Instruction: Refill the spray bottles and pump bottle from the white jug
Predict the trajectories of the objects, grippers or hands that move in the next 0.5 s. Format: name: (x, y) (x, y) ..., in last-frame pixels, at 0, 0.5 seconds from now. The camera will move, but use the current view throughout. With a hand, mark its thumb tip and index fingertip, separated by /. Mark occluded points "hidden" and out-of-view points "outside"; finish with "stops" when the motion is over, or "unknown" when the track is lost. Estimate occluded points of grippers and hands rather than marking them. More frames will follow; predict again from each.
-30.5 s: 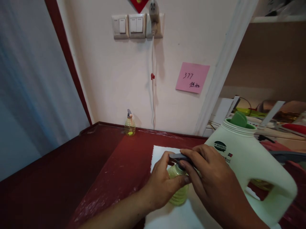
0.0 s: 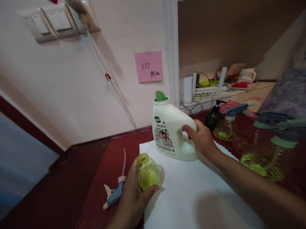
right hand: (183, 124)/(186, 126) (196, 141)/(195, 135)

